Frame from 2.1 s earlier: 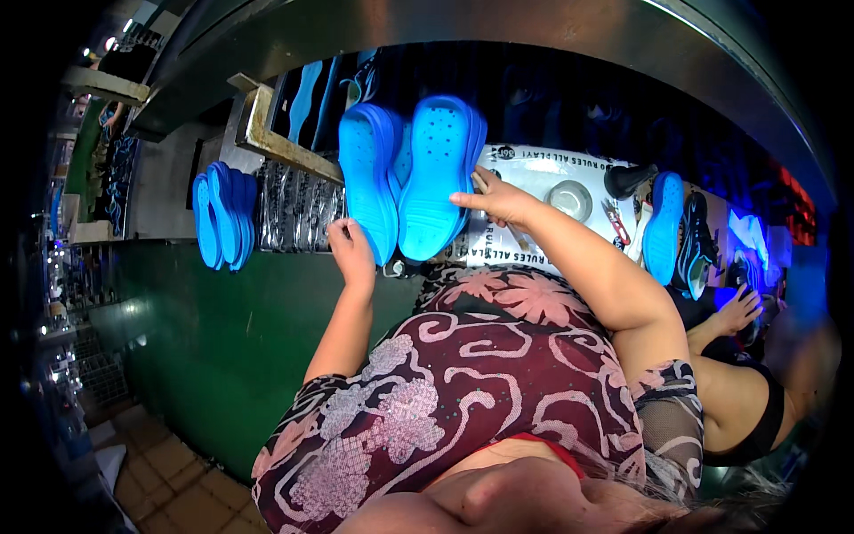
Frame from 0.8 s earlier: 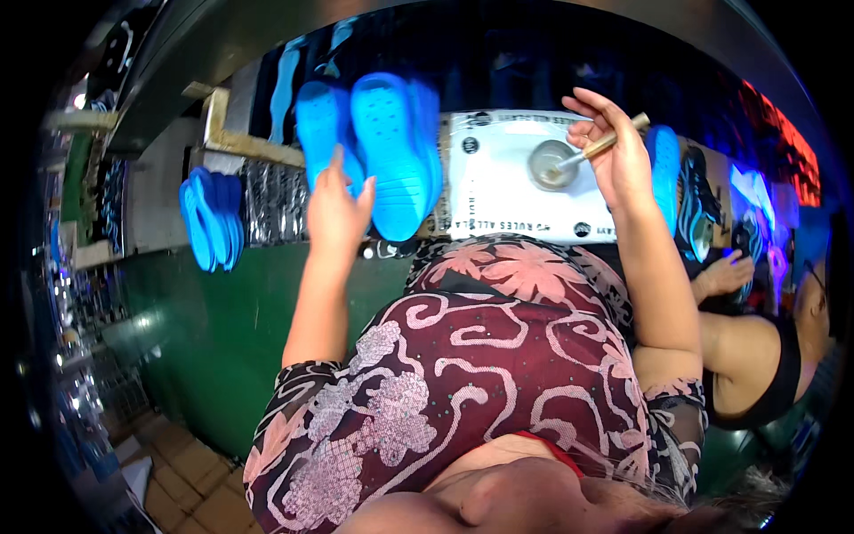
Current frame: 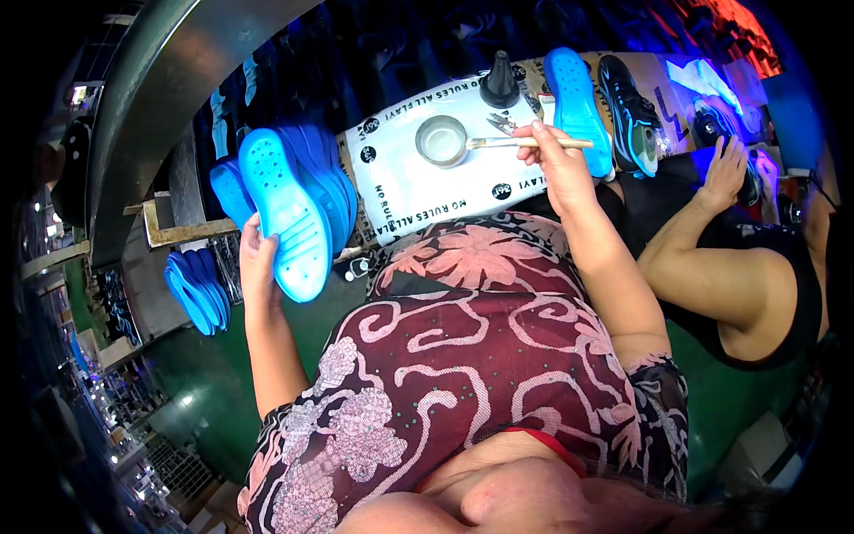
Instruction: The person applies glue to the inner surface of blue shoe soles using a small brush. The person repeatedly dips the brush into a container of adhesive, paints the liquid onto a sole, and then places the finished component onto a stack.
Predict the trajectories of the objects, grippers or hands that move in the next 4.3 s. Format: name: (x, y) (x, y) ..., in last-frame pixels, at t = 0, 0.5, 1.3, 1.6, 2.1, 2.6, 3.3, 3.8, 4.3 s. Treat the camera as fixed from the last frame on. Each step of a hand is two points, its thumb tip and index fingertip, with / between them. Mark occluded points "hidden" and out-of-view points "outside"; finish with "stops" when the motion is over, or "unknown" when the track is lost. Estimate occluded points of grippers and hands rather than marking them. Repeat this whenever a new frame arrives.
wooden-handled glue brush: (528, 142) (468, 134) (488, 178) (474, 187) (478, 180) (470, 200) (483, 200) (570, 184) (602, 205)
bunch of blue shoe soles: (286, 214) (341, 209) (297, 111) (312, 109) (330, 112) (332, 117) (311, 131) (440, 79) hidden
left hand: (278, 235)/(274, 213) (339, 278)/(344, 245) (378, 170)/(366, 150) (387, 177)/(374, 155) (385, 183)/(361, 151) (388, 183)/(365, 155) (385, 184)/(369, 160) (399, 233)/(436, 133) unknown
right hand: (532, 128)/(516, 134) (448, 133)/(456, 132) (479, 161)/(473, 166) (454, 181)/(459, 181) (461, 172)/(466, 176) (446, 196)/(451, 192) (465, 186)/(468, 193) (573, 165)/(553, 176) (609, 186)/(586, 193)

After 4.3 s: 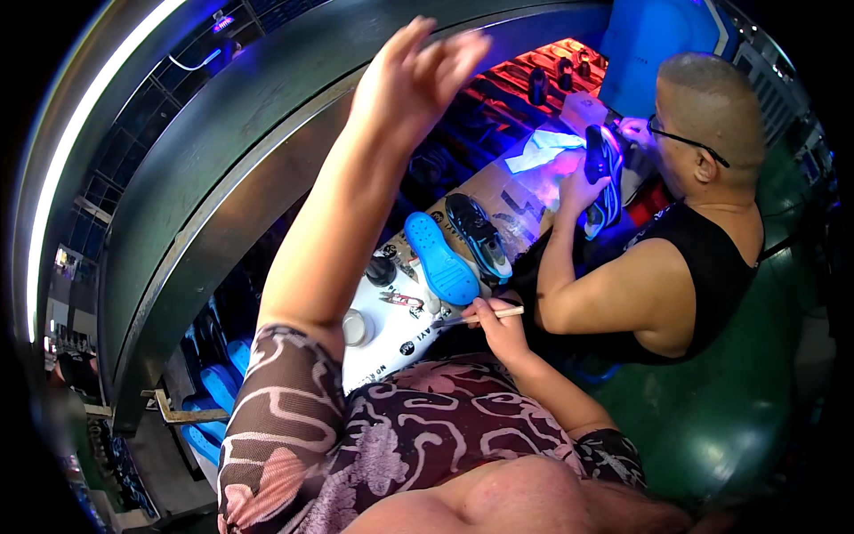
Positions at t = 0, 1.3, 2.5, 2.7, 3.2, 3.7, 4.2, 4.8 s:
wooden-handled glue brush: (480, 316) (378, 333) (348, 369) (347, 377) (352, 376) (365, 363) (433, 335) (439, 330)
bunch of blue shoe soles: (220, 387) (223, 409) (238, 349) (234, 352) (228, 359) (218, 357) (268, 309) hidden
left hand: (408, 28)/(442, 28) (244, 438)/(245, 423) (299, 381)/(277, 365) (298, 380)/(272, 363) (299, 378)/(274, 366) (288, 376)/(269, 361) (307, 314)/(331, 260) (282, 270)/(281, 247)
right hand: (477, 301)/(466, 315) (372, 315)/(373, 329) (333, 367)/(344, 368) (332, 377)/(340, 374) (333, 373)/(344, 373) (347, 354)/(356, 359) (413, 326)/(414, 336) (425, 318)/(421, 330)

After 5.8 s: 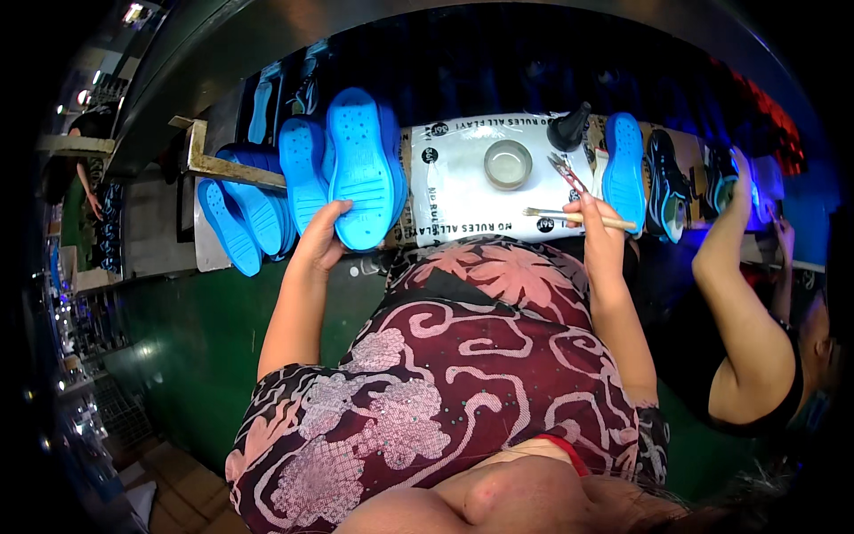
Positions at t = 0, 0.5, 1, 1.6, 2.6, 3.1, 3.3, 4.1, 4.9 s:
wooden-handled glue brush: (580, 218) (582, 222) (579, 223) (563, 233) (583, 230) (629, 248) (629, 250) (622, 248) (561, 180)
bunch of blue shoe soles: (360, 168) (411, 108) (437, 100) (442, 101) (456, 109) (479, 61) (685, 156) hidden hidden
bunch of blue shoe soles: (303, 171) (303, 171) (303, 171) (303, 171) (303, 171) (303, 171) (303, 171) (303, 171) (287, 190)
left hand: (347, 197)/(353, 189) (457, 182)/(452, 161) (477, 184)/(476, 165) (481, 187)/(480, 168) (489, 178)/(481, 151) (483, 169)/(476, 123) (552, 238)/(563, 161) (478, 80)/(482, 53) (279, 229)/(269, 227)
right hand: (587, 196)/(569, 210) (584, 200)/(567, 210) (569, 204)/(564, 212) (550, 222)/(551, 224) (578, 212)/(567, 220) (623, 222)/(605, 227) (637, 231)/(617, 237) (630, 231)/(609, 233) (558, 160)/(545, 170)

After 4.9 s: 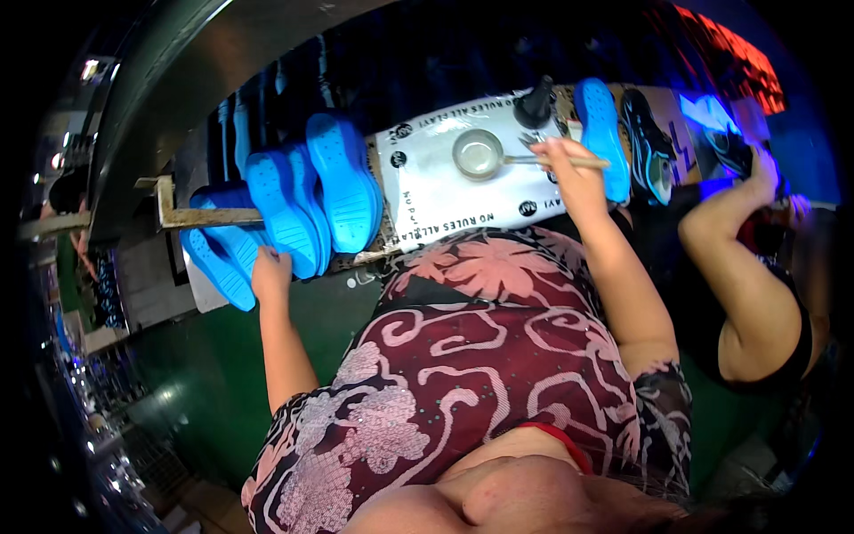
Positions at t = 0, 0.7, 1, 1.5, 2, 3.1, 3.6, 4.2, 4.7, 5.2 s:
wooden-handled glue brush: (552, 160) (531, 149) (555, 171) (528, 208) (537, 211) (551, 228) (614, 214) (633, 232) (586, 211) (539, 171)
bunch of blue shoe soles: (282, 214) (287, 199) (331, 139) (383, 135) (393, 142) (389, 171) (785, 238) hidden hidden hidden
bunch of blue shoe soles: (342, 182) (342, 182) (342, 182) (342, 182) (342, 182) (342, 182) (342, 182) (342, 182) (342, 182) (320, 181)
left hand: (281, 254)/(271, 254) (313, 242)/(309, 219) (390, 196)/(372, 171) (424, 190)/(405, 156) (422, 198)/(405, 165) (430, 199)/(430, 178) (445, 221)/(447, 113) unknown
right hand: (547, 142)/(535, 152) (523, 133)/(514, 142) (560, 145)/(537, 163) (517, 191)/(514, 200) (518, 195)/(521, 203) (545, 203)/(536, 214) (620, 193)/(597, 201) (642, 212)/(618, 216) (592, 188)/(568, 201) (533, 147)/(520, 161)

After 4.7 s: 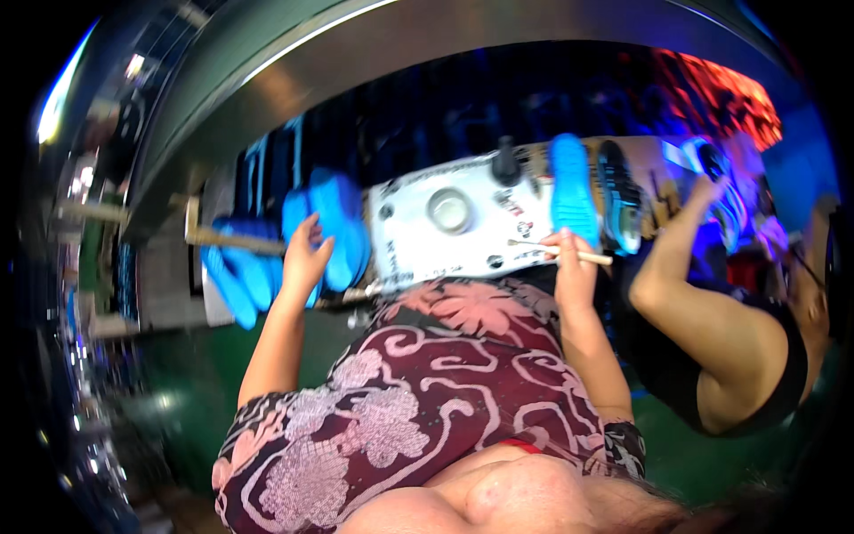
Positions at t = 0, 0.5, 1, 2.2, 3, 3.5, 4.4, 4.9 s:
wooden-handled glue brush: (560, 251) (518, 218) (478, 205) (473, 255) (466, 269) (465, 265) (537, 249) (560, 266)
bunch of blue shoe soles: (339, 227) (342, 227) (343, 233) (359, 180) (314, 188) (292, 230) (355, 166) hidden
left hand: (333, 238)/(319, 213) (329, 242)/(316, 230) (332, 253)/(331, 243) (388, 237)/(354, 195) (387, 244)/(351, 214) (390, 243)/(374, 219) (345, 256)/(368, 182) unknown
right hand: (564, 230)/(546, 244) (512, 199)/(503, 211) (463, 199)/(468, 202) (453, 240)/(458, 249) (441, 261)/(453, 261) (442, 249)/(452, 259) (525, 232)/(517, 245) (559, 244)/(545, 254)

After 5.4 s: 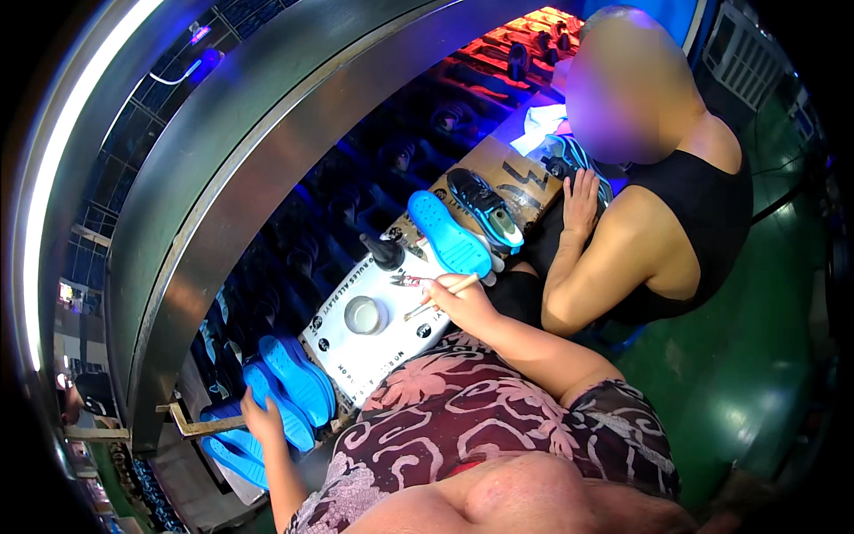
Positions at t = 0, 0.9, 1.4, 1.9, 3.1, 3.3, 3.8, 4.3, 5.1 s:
wooden-handled glue brush: (442, 298) (415, 306) (387, 350) (381, 344) (388, 351) (381, 360) (385, 360) (392, 356) (403, 349)
bunch of blue shoe soles: (278, 405) (274, 387) (278, 326) (298, 326) (299, 337) (297, 337) (283, 346) (296, 345) (336, 318)
left hand: (269, 398)/(253, 384) (295, 406)/(299, 392) (333, 369)/(315, 352) (340, 370)/(320, 351) (343, 371)/(323, 360) (341, 367)/(321, 360) (338, 366)/(321, 358) (345, 365)/(315, 355) (345, 364)/(328, 354)
right hand: (426, 284)/(423, 300) (400, 288)/(403, 306) (365, 350)/(376, 351) (357, 345)/(375, 345) (362, 355)/(376, 352) (360, 362)/(371, 357) (363, 359)/(377, 359) (368, 353)/(381, 353) (368, 351)/(380, 349)

